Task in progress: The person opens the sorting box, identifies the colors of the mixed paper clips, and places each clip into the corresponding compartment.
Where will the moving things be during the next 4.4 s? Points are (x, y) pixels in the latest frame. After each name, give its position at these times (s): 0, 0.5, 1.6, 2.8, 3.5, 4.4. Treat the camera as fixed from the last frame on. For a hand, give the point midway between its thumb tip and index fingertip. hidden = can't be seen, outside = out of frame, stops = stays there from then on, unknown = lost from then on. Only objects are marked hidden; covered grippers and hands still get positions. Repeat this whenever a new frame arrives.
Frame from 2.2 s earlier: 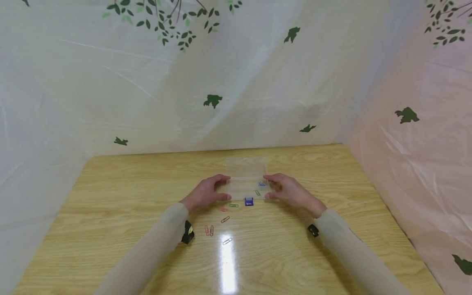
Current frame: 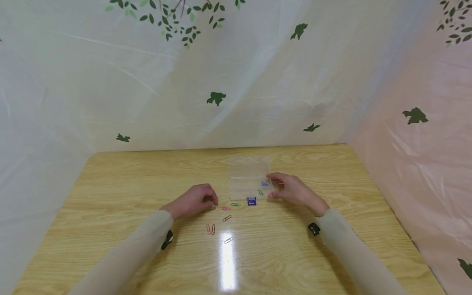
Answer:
yellow paper clip: (218, 205) (216, 203) (231, 193) (242, 192) stops
left hand: (216, 206) (217, 202) (230, 192) (242, 190) (243, 189) (228, 182)

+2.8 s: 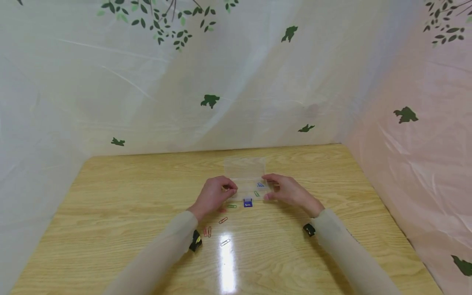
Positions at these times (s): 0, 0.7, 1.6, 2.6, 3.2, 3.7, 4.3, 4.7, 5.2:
left hand: (237, 191) (238, 190) (223, 183) (213, 205) (209, 227) (207, 234) (206, 234) stops

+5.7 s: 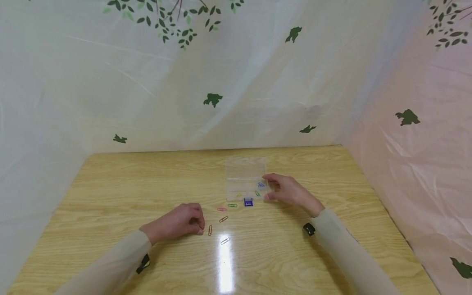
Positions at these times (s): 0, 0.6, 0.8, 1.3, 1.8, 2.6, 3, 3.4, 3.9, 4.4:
pink paper clip: (203, 229) (204, 224) (207, 217) (217, 196) (231, 191) (249, 181) (254, 180) (254, 180) (253, 181) (251, 183)
left hand: (203, 231) (205, 223) (208, 217) (215, 198) (230, 192) (249, 181) (254, 179) (255, 179) (255, 181) (254, 170)

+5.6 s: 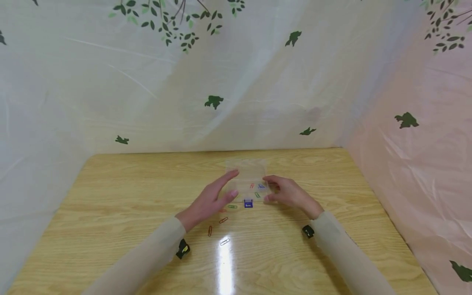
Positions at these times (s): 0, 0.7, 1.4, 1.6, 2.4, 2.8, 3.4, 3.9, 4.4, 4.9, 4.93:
white paper clip: (224, 242) (224, 242) hidden hidden hidden (225, 241) (228, 240) (228, 240) (233, 236) (234, 231) (234, 230)
left hand: (239, 181) (234, 208) (234, 230) (232, 235) (228, 242) (229, 239) (228, 240) (228, 239) (233, 236) (234, 230) (234, 228)

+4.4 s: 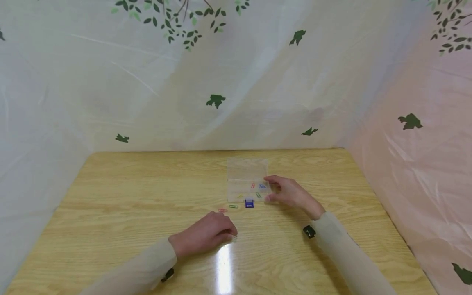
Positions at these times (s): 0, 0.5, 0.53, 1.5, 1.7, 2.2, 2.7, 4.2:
white paper clip: (235, 238) (235, 233) (235, 232) (233, 192) (233, 188) (236, 180) (243, 181) hidden
left hand: (235, 237) (235, 231) (236, 230) (232, 193) (233, 188) (236, 181) (243, 181) (244, 177)

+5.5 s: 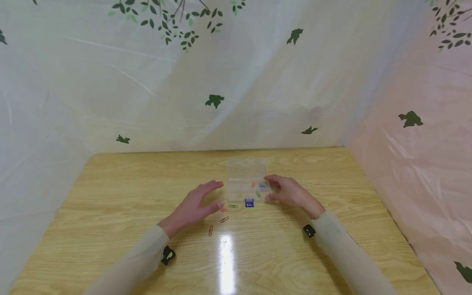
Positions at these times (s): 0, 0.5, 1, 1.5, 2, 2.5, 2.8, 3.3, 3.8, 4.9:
pink paper clip: (223, 210) (223, 210) (223, 210) (223, 210) (224, 209) (223, 210) (223, 210) (224, 207) (225, 206) (239, 196)
left hand: (224, 194) (222, 200) (225, 205) (226, 207) (225, 209) (224, 211) (223, 211) (224, 207) (225, 206) (239, 196)

